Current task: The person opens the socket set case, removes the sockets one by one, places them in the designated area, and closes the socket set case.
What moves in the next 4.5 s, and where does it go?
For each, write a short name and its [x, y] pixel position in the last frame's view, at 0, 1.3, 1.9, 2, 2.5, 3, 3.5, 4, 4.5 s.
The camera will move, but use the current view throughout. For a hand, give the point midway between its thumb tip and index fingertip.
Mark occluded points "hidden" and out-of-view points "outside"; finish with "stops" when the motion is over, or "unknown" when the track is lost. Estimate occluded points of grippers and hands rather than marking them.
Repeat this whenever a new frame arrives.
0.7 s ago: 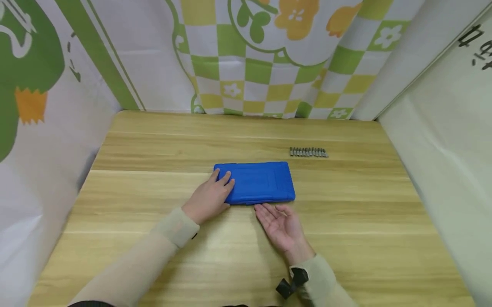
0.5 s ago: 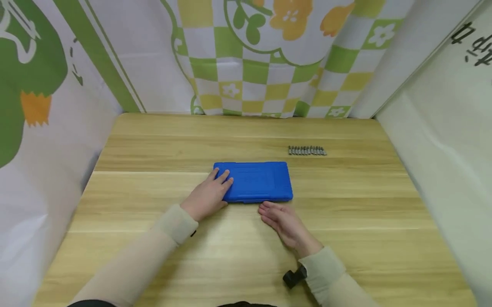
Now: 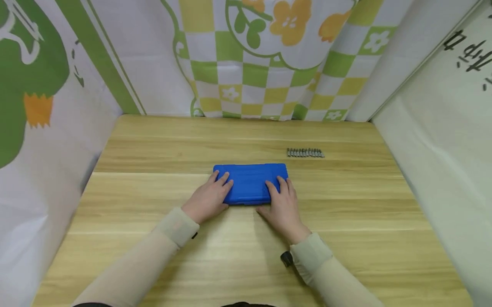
blue plastic socket set case: [251, 183] [250, 183] [250, 184] [250, 184] [250, 188] [250, 188] [252, 189] [248, 178] [248, 168]
left hand: [235, 193] [243, 194] [244, 195] [244, 195] [245, 196] [245, 195] [231, 188] [223, 175] [221, 166]
right hand: [265, 194] [265, 191] [265, 193] [265, 193] [266, 195] [266, 196] [288, 189] [286, 182] [284, 170]

